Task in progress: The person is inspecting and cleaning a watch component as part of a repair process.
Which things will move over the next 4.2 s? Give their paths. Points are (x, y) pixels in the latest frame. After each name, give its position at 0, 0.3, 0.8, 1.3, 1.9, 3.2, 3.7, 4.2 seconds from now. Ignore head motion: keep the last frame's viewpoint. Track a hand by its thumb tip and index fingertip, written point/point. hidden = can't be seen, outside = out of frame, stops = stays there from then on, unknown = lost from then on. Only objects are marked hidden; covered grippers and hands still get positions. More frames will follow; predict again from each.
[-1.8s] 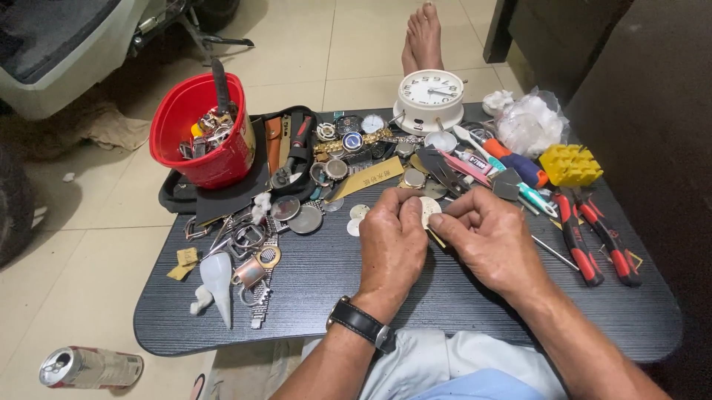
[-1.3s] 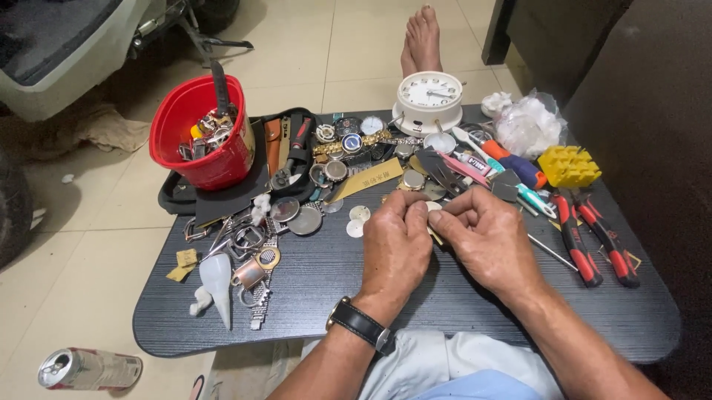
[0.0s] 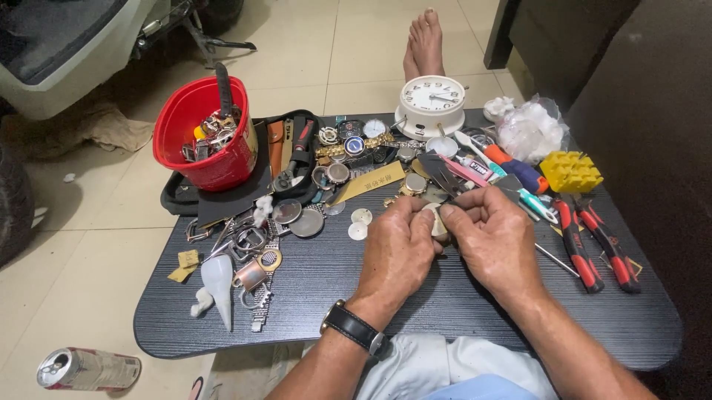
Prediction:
small folded sandpaper piece: (444, 213) (442, 215) (443, 217) (445, 219) (440, 223) (443, 222) (442, 209) (446, 232)
left hand: (422, 214)/(430, 209) (421, 210)/(430, 207) (418, 210)/(431, 208) (415, 207)/(417, 202) (418, 209)/(424, 200) (414, 207)/(425, 196) (420, 212)/(435, 202) (418, 209)/(430, 201)

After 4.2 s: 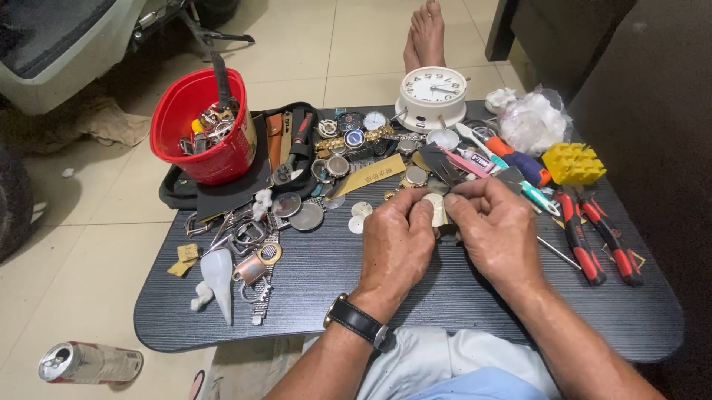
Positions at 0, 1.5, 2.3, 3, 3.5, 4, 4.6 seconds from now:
right hand: (455, 201)/(458, 193) (447, 204)/(450, 197) (448, 204)/(455, 194) (442, 208)/(448, 200) stops

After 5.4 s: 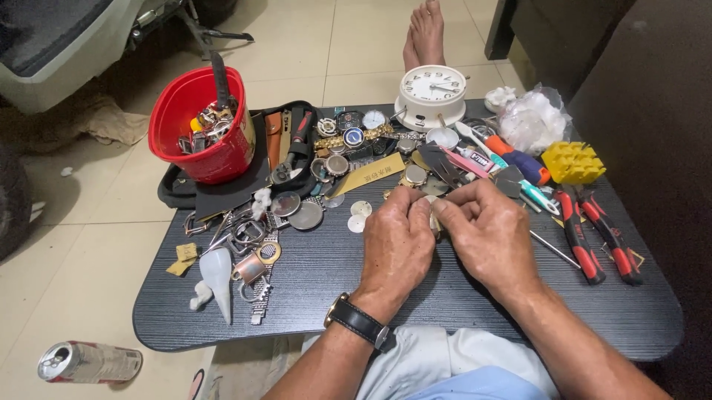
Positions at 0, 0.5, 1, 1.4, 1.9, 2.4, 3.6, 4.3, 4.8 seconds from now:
small folded sandpaper piece: (436, 223) (456, 205) (441, 220) (437, 227) (449, 211) (441, 218) stops
right hand: (442, 204)/(450, 203) (461, 189)/(471, 182) (446, 203)/(455, 196) (441, 209)/(448, 204) (456, 199)/(461, 184) (446, 210)/(454, 201) (452, 205)/(455, 199) (449, 210)/(452, 203) (447, 210)/(452, 201)

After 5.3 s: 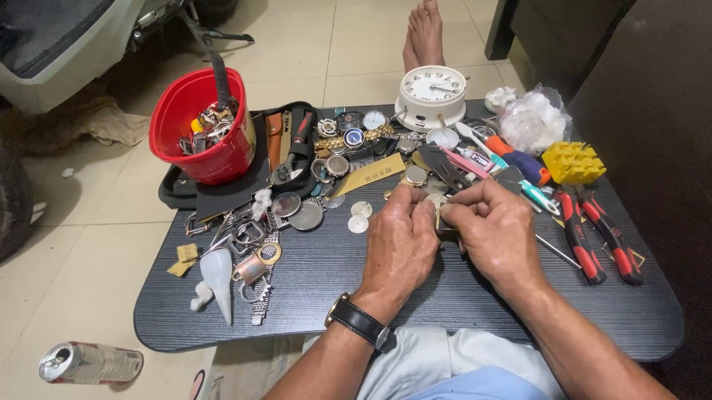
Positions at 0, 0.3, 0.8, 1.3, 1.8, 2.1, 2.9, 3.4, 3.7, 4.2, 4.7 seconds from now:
small folded sandpaper piece: (442, 220) (440, 220) (446, 218) (447, 219) (441, 222) (454, 212) (441, 219) (442, 220) (444, 218) (443, 221) (458, 204)
right hand: (449, 210)/(452, 203) (445, 214)/(450, 205) (452, 209)/(454, 202) (452, 208)/(454, 200) (446, 211)/(448, 202) (459, 196)/(462, 190) (445, 210)/(451, 202) (446, 211)/(448, 204) (448, 211)/(450, 203) (445, 211)/(448, 203) (462, 189)/(463, 185)

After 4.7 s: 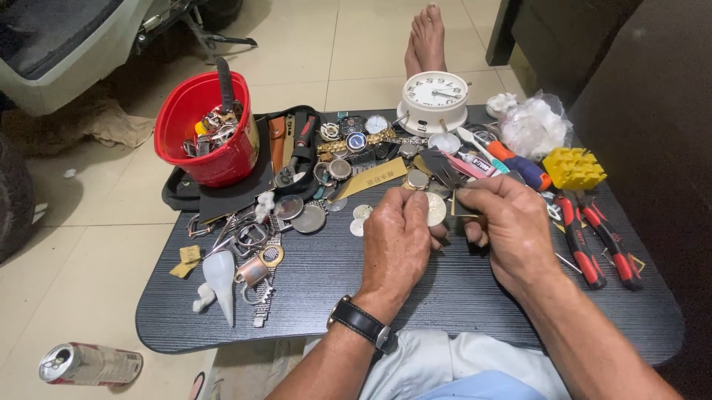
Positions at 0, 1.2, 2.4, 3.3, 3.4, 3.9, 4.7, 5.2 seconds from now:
round off-white watch dial: (432, 209) (431, 203) (405, 191) (419, 202) stops
small folded sandpaper piece: (459, 207) (446, 213) (428, 217) hidden hidden hidden hidden hidden
dark metal scraping tool: (444, 169) (444, 169) (447, 174) (444, 197) (445, 197) (444, 199) (440, 202) (438, 203)
left hand: (417, 195)/(429, 200) (402, 193)/(414, 183) (399, 190)/(400, 180) (413, 198)/(414, 191) stops
right hand: (463, 192)/(464, 188) (449, 201)/(449, 205) (479, 180)/(483, 173) (439, 206)/(447, 198) (442, 204)/(448, 196) (443, 206)/(448, 200) (441, 210)/(446, 205) (442, 211)/(448, 207)

